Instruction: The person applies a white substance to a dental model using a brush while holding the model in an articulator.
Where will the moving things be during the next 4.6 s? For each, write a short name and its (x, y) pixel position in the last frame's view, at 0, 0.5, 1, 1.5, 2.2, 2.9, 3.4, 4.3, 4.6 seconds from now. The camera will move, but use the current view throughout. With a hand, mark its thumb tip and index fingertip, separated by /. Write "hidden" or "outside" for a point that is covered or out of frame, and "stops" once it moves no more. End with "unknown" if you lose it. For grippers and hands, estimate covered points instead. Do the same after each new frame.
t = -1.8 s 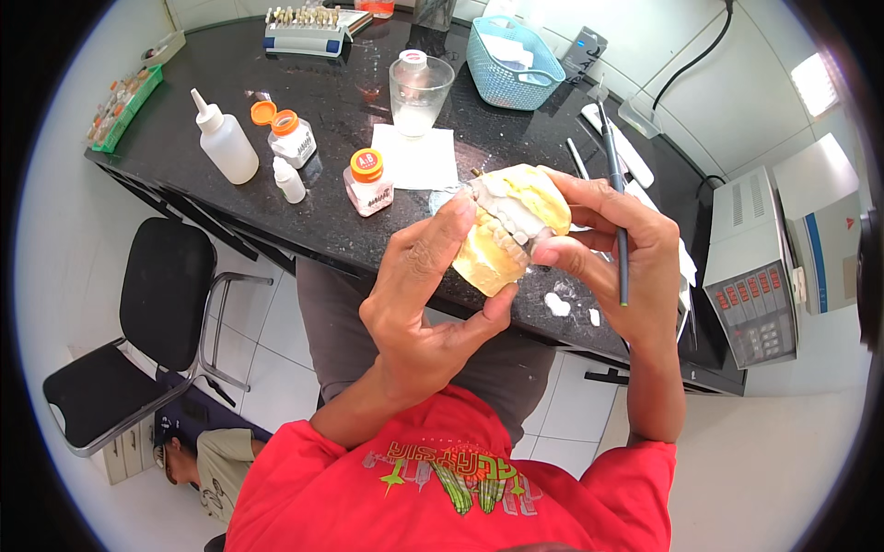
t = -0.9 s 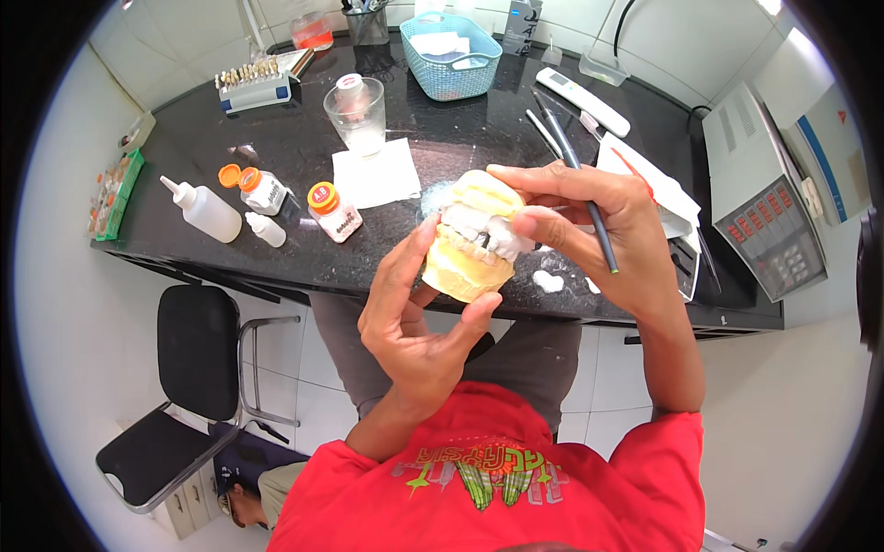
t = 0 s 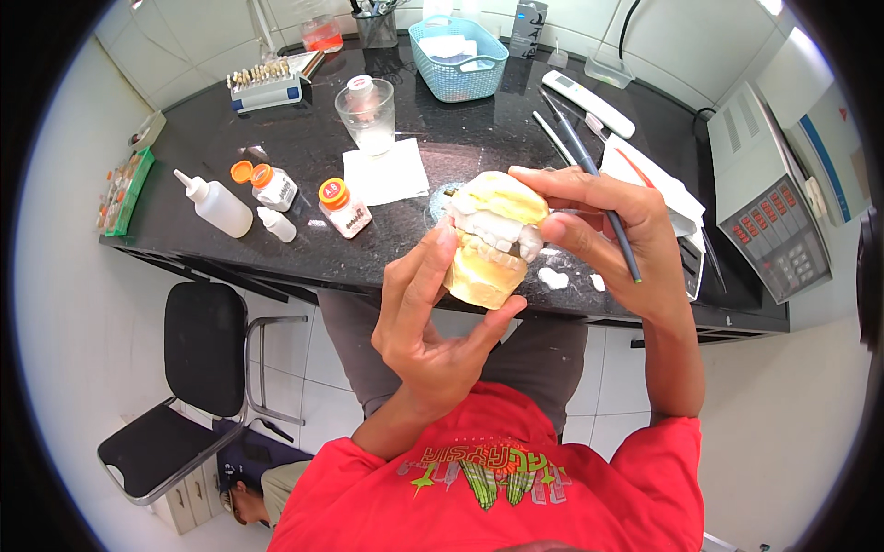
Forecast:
yellow and white dental model in brass articulator: (493, 239) (498, 246) (505, 245) (504, 242) (496, 233) (512, 279) (525, 338) (521, 408) (522, 406)
dark blue-gray handled brush: (597, 184) (603, 189) (609, 189) (608, 190) (610, 192) (652, 275) (707, 348) (661, 327) (659, 327)
left hand: (515, 303)/(444, 230) (523, 300)/(463, 246) (524, 297)/(478, 248) (531, 302)/(454, 220) (500, 281)/(440, 210) (377, 287)/(413, 220) (419, 277)/(481, 251) (471, 319)/(536, 323) (470, 319)/(535, 323)
right hand: (541, 222)/(523, 173) (554, 235)/(533, 182) (564, 239)/(543, 182) (556, 236)/(536, 180) (541, 251)/(535, 176) (624, 307)/(626, 228) (687, 417)/(671, 342) (639, 317)/(647, 314) (632, 321)/(641, 312)

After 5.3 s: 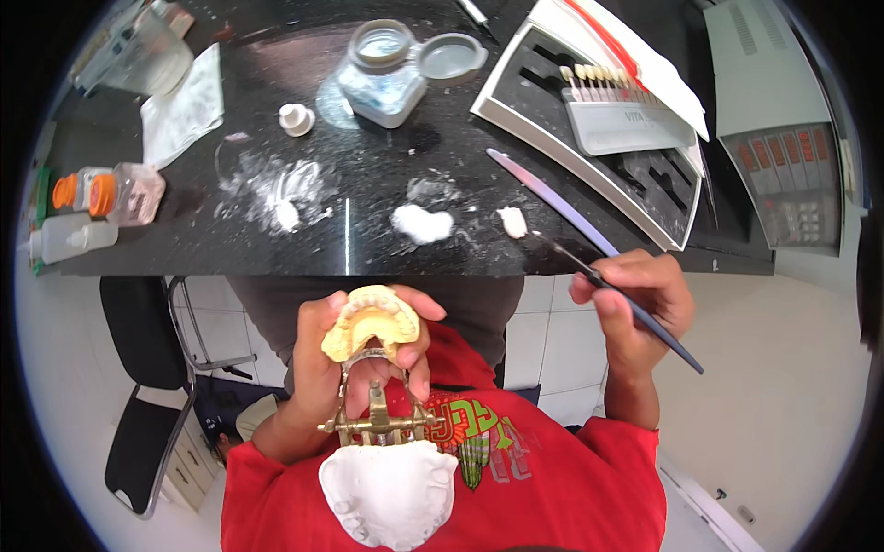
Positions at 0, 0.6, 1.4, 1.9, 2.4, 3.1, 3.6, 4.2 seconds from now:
yellow and white dental model in brass articulator: (383, 428) (372, 415) (330, 306) (268, 335) (275, 316) (321, 295) (323, 291) (296, 338)
dark blue-gray handled brush: (619, 297) (612, 457) (565, 370) (503, 404) (522, 373) (611, 262) (594, 270) (587, 387)
left hand: (332, 284)/(435, 307) (315, 261)/(422, 305) (183, 357)/(212, 226) (230, 421)/(208, 239) (206, 409)/(240, 200) (178, 337)/(297, 185) (220, 354)/(345, 216) (271, 467)/(314, 210)
right hand: (590, 297)/(610, 273) outside/(463, 495) (490, 350)/(536, 178) (339, 409)/(342, 214) (343, 369)/(300, 195) (413, 307)/(279, 129) (419, 342)/(246, 170) (405, 448)/(164, 266)

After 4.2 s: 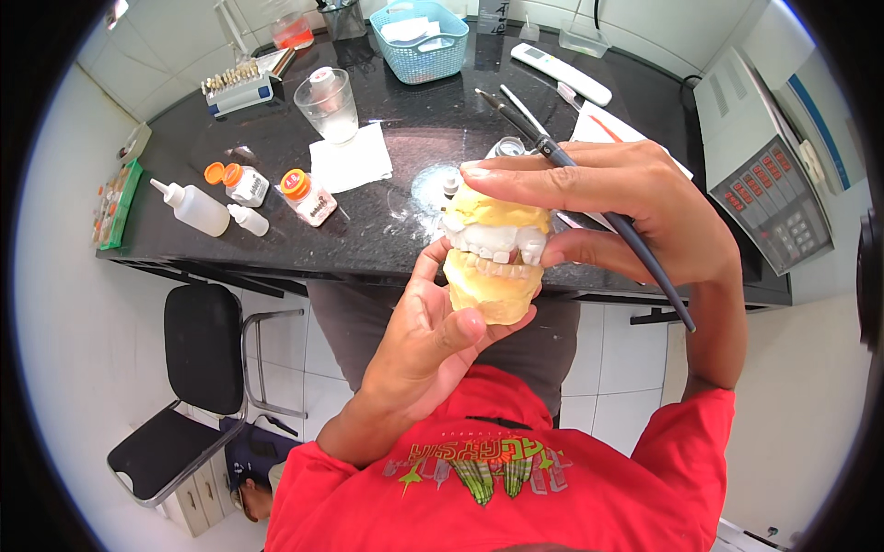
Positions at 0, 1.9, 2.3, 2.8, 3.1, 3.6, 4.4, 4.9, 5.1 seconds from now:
yellow and white dental model in brass articulator: (496, 250) (433, 177) (436, 176) (408, 191) (362, 207) (368, 202) (378, 218) (357, 226) (357, 227)
dark blue-gray handled brush: (597, 201) (537, 112) (600, 51) (645, 85) (587, 231) (536, 262) (527, 283) (523, 290) (523, 292)
left hand: (474, 307)/(466, 233) (458, 268)/(433, 180) (472, 282)/(435, 175) (467, 279)/(409, 181) (438, 275)/(365, 199) (443, 275)/(368, 198) (439, 288)/(378, 203) (439, 286)/(375, 209) unknown
right hand: (551, 276)/(493, 184) (450, 118)/(411, 109) (433, 68)/(405, 80) (491, 56)/(453, 70) (602, 230)/(558, 207) (520, 282)/(522, 249) (517, 293)/(525, 273) (514, 301)/(518, 283) (513, 301)/(515, 283)

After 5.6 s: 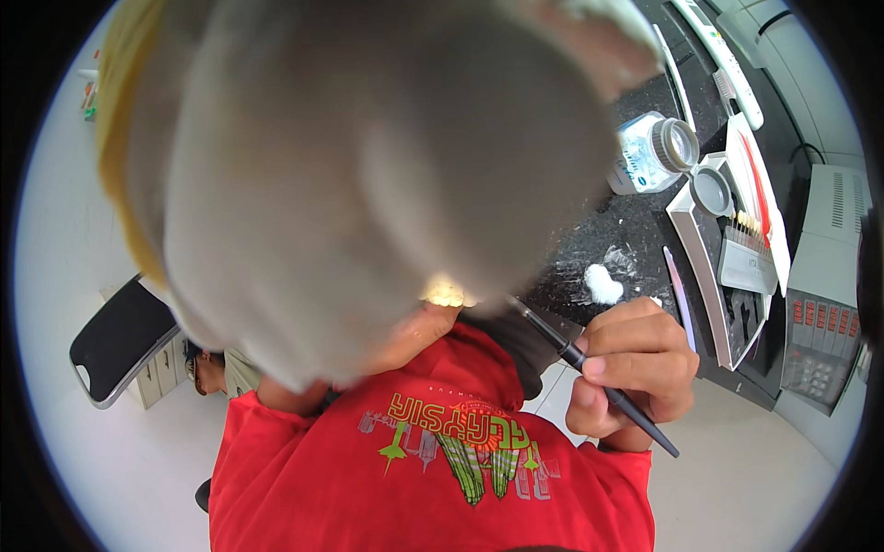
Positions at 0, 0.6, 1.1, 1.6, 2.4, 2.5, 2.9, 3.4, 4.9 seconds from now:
yellow and white dental model in brass articulator: (354, 167) (354, 177) (343, 176) (321, 181) (351, 208) (362, 209) (361, 213) (291, 231) (312, 260)
dark blue-gray handled brush: (590, 371) (590, 373) (588, 372) (589, 374) (697, 387) (695, 387) (689, 388) (708, 383) (615, 374)
right hand: (567, 374)/(593, 363) (566, 370)/(587, 359) (563, 362)/(584, 355) (568, 372)/(596, 361) (683, 372)/(695, 361) (678, 372)/(691, 363) (669, 369)/(685, 364) (696, 407)/(706, 380) (581, 353)/(610, 351)

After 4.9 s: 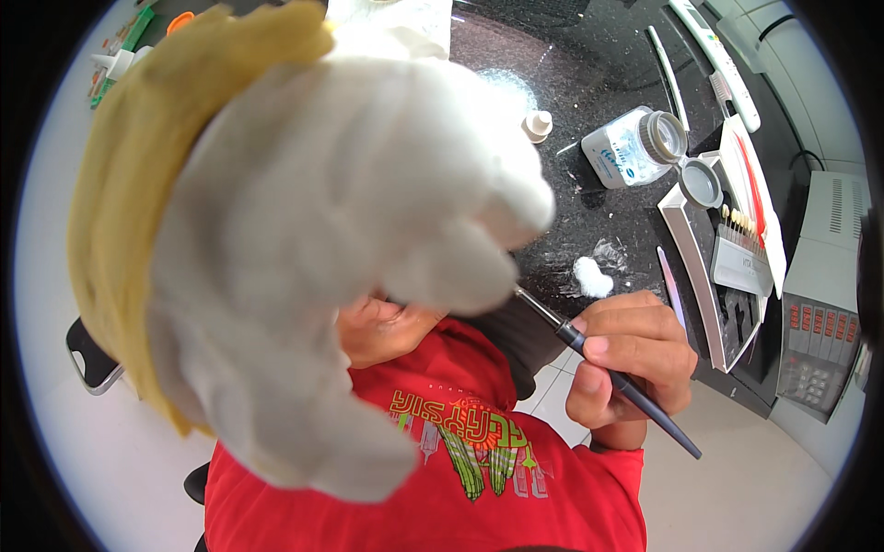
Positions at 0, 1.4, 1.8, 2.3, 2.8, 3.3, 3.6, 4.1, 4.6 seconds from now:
yellow and white dental model in brass articulator: (307, 241) (316, 248) (309, 249) (305, 248) (302, 251) (301, 214) (318, 201) (320, 199) (289, 225)
dark blue-gray handled brush: (604, 364) (604, 381) (598, 378) (599, 378) (600, 379) (708, 380) (691, 389) (684, 389) (687, 381)
left hand: (467, 266)/(374, 153) (464, 276)/(375, 156) (470, 269)/(369, 148) (473, 272)/(367, 148) (463, 273)/(358, 150) (464, 263)/(332, 120) (475, 253)/(335, 118) (476, 250)/(341, 115) (469, 279)/(404, 146)
right hand: (569, 344)/(598, 340) (560, 351)/(581, 344) (559, 351)/(577, 345) (558, 347)/(577, 343) (557, 348)/(578, 342) (710, 373)/(708, 357) (673, 364)/(682, 360) (662, 364)/(674, 357) (669, 411)/(680, 370)

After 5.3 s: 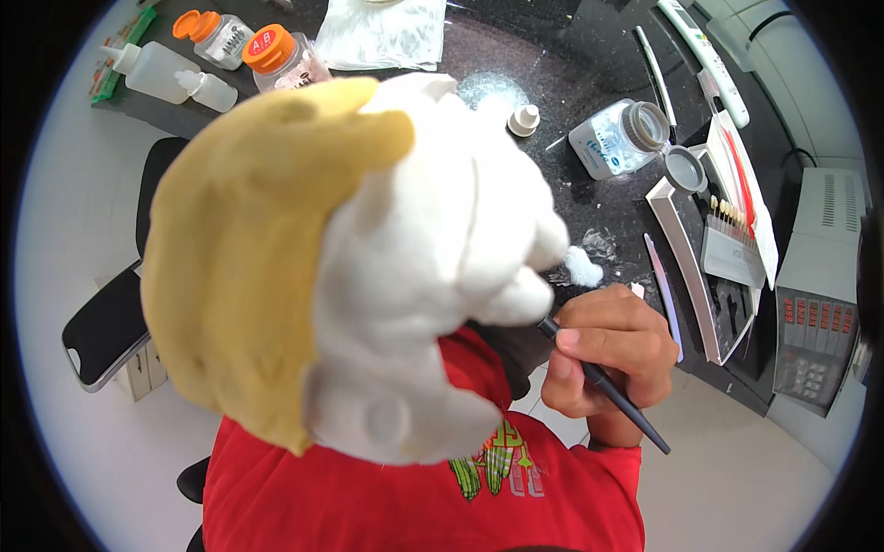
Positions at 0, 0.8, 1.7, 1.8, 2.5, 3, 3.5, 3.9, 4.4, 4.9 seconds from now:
yellow and white dental model in brass articulator: (345, 269) (324, 262) (299, 254) (279, 238) (319, 192) (317, 198) (290, 225) (366, 260) (347, 265) (343, 267)
dark blue-gray handled brush: (591, 370) (579, 367) (665, 369) (693, 350) (666, 381) (663, 381) (628, 371) (592, 363) stops
left hand: (457, 246)/(400, 145) (450, 251)/(396, 149) (481, 254)/(395, 130) (460, 258)/(365, 133) (468, 231)/(338, 116) (472, 235)/(346, 114) (473, 264)/(376, 123) (449, 252)/(365, 136) (451, 254)/(383, 141) (455, 254)/(395, 146)
right hand: (550, 341)/(571, 331) (540, 333)/(556, 324) (638, 372)/(663, 340) (680, 365)/(692, 334) (647, 355)/(661, 353) (645, 357)/(661, 352) (615, 403)/(629, 360) (545, 332)/(564, 324) stops

